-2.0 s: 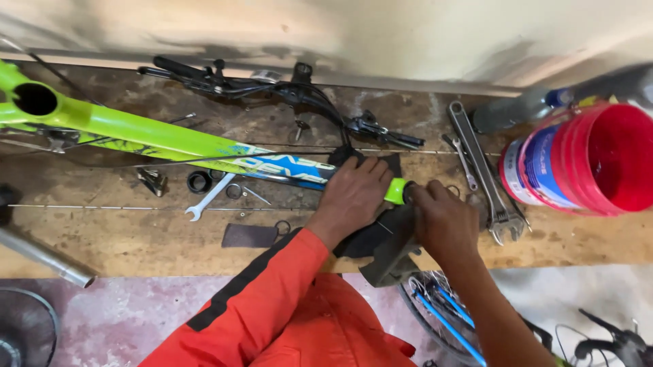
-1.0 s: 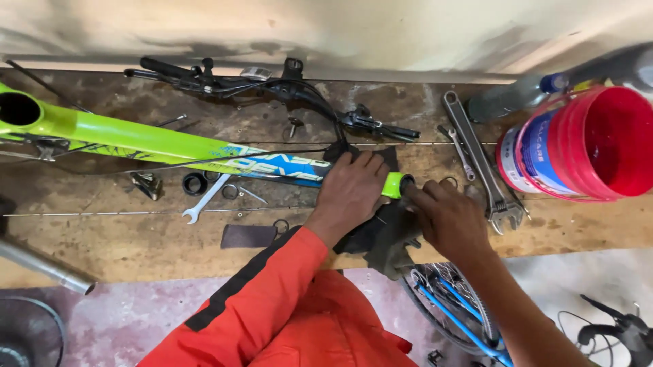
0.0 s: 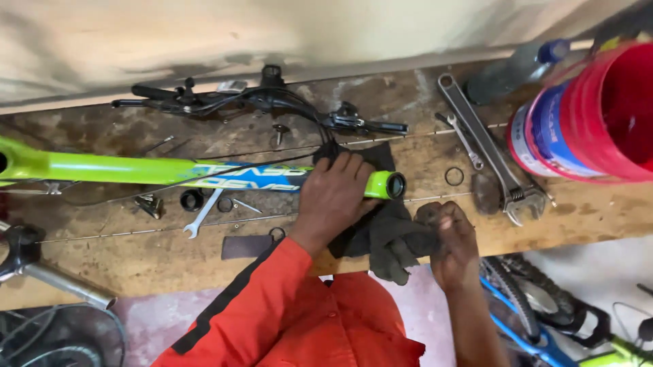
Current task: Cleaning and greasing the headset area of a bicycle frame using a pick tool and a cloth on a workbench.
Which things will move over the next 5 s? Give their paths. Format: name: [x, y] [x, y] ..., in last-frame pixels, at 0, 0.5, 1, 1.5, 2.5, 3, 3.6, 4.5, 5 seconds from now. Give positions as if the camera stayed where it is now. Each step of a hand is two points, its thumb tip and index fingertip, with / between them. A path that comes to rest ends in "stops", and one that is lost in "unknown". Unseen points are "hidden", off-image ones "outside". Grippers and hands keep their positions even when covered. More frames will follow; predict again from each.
olive-grey rag: [400, 240] [433, 212] [448, 200] [430, 213] [505, 228] [500, 282] [434, 298] [432, 285] [425, 273]
left hand: [374, 203]/[365, 172] [374, 186]/[367, 171] [383, 178]/[371, 172] [387, 178]/[372, 169] [376, 207]/[373, 165] [424, 262]/[405, 231] [419, 245]/[429, 231] [418, 255]/[414, 245] [399, 252]/[396, 244]
right hand: [444, 217]/[434, 223] [462, 209]/[456, 208] [463, 208]/[459, 208] [431, 219]/[425, 216] [592, 229]/[556, 242] [566, 259]/[537, 271] [439, 257]/[423, 236] [424, 269]/[437, 272] [426, 245]/[429, 238]

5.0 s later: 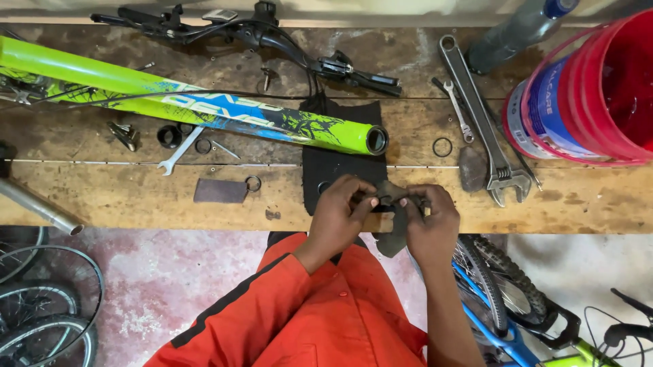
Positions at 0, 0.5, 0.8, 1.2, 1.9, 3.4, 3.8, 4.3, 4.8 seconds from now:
olive-grey rag: [393, 212] [399, 214] [407, 209] [419, 194] [432, 184] stops
black-handled pick tool: [385, 207] [385, 207] [385, 207] [385, 207] [387, 200] [433, 159] [421, 130] [440, 112] [428, 110]
left hand: [374, 200]/[372, 193] [375, 199]/[378, 192] [375, 198]/[381, 191] [372, 204]/[377, 193] [369, 201]/[372, 198] [321, 154]/[319, 152] [323, 150]/[321, 146] [327, 150]/[334, 157] [324, 152]/[331, 163]
right hand: [404, 199]/[407, 192] [415, 196]/[413, 191] [422, 194]/[426, 193] [441, 188]/[447, 185] [388, 213]/[391, 200] [449, 175]/[448, 161] [417, 146]/[416, 130] [415, 134]/[415, 118] [407, 134]/[403, 121]

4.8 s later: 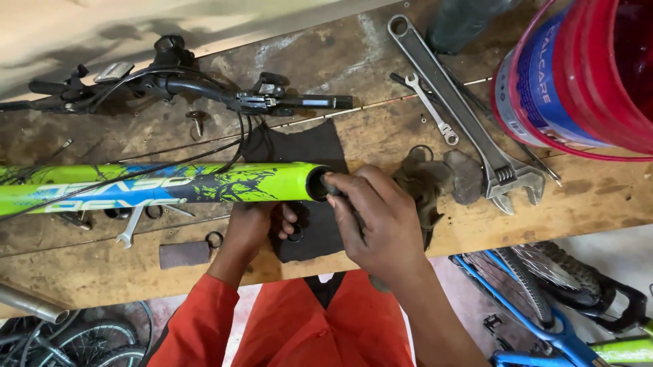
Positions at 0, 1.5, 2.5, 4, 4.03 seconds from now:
black-handled pick tool: [330, 185] [318, 179] [324, 173] [341, 182] [344, 183]
right hand: [336, 193]/[325, 179] [326, 181]/[321, 173] [334, 177]/[328, 166] [348, 194]/[352, 187] [350, 196]/[355, 188]

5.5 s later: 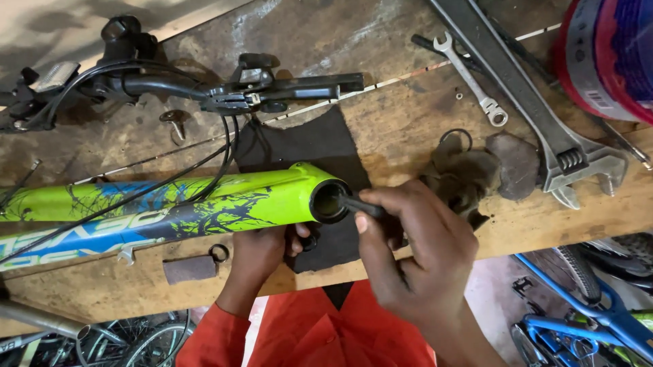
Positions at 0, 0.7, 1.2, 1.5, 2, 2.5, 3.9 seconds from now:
black-handled pick tool: [352, 203] [339, 204] [335, 206] [332, 215] [328, 224] [334, 226] [355, 231]
left hand: [293, 205]/[302, 229] [299, 205]/[306, 228] [301, 211]/[306, 232] [306, 210]/[305, 234] stops
right hand: [364, 215]/[366, 201] [347, 218]/[342, 199] [339, 214]/[336, 197] [333, 220]/[329, 206] [330, 231]/[326, 218] [348, 245]/[344, 228] [362, 245]/[367, 231]

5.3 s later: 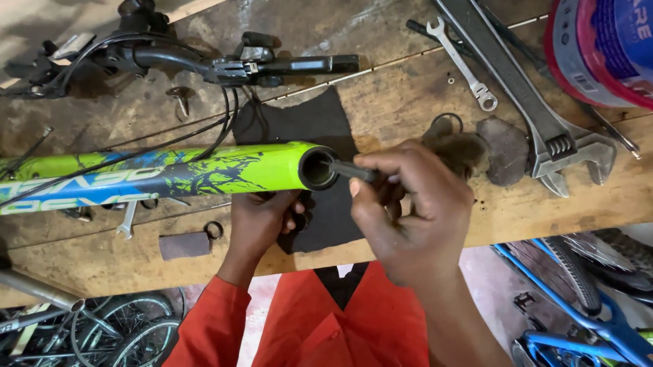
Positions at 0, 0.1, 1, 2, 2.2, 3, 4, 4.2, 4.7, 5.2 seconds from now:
black-handled pick tool: [343, 168] [343, 164] [325, 174] [358, 206] [373, 207] [320, 168] [333, 169] [331, 172] [362, 186] [394, 211]
left hand: [298, 185]/[297, 206] [299, 184]/[297, 202] [292, 193]/[294, 207] [288, 197]/[291, 213] [289, 199]/[293, 214] [290, 199]/[294, 214] [292, 200]/[295, 214] [292, 199]/[295, 213] [292, 194]/[293, 208] [296, 186]/[297, 202]
right hand: [358, 181]/[356, 168] [356, 175]/[350, 159] [337, 180]/[322, 163] [384, 231]/[383, 219] [400, 233]/[398, 220] [320, 170]/[318, 161] [338, 178]/[334, 167] [339, 181]/[342, 173] [393, 201]/[397, 185] [435, 229]/[438, 214]

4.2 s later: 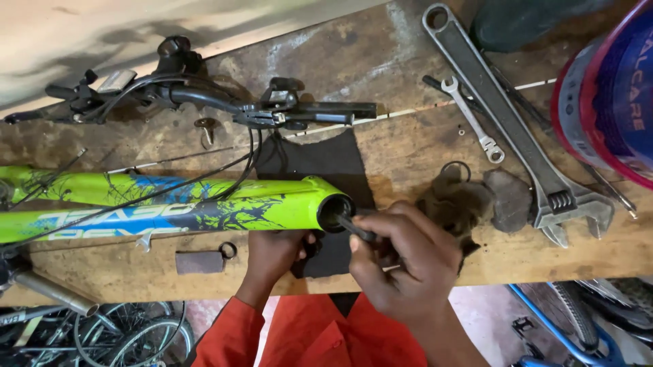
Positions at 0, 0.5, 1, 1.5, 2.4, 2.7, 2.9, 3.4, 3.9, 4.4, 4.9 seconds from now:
black-handled pick tool: [349, 224] [376, 235] [403, 258] [397, 255] [320, 227] [325, 221] [326, 225] [329, 217] [330, 221] [332, 224] [386, 304]
left hand: [304, 224]/[305, 238] [304, 220]/[304, 235] [308, 214]/[309, 229] [312, 212]/[307, 238] [305, 219]/[303, 236] [303, 221]/[299, 239] [304, 220]/[300, 239] [306, 219]/[302, 237] [305, 220]/[300, 236] [304, 218]/[296, 234] [297, 228]/[272, 252]
right hand: [356, 234]/[359, 225] [404, 254]/[407, 236] [440, 280]/[443, 264] [426, 282]/[431, 265] [324, 223]/[312, 216] [325, 226]/[320, 218] [323, 231]/[318, 221] [331, 223]/[330, 214] [323, 234]/[329, 231] [335, 228]/[340, 223] [432, 339]/[431, 344]

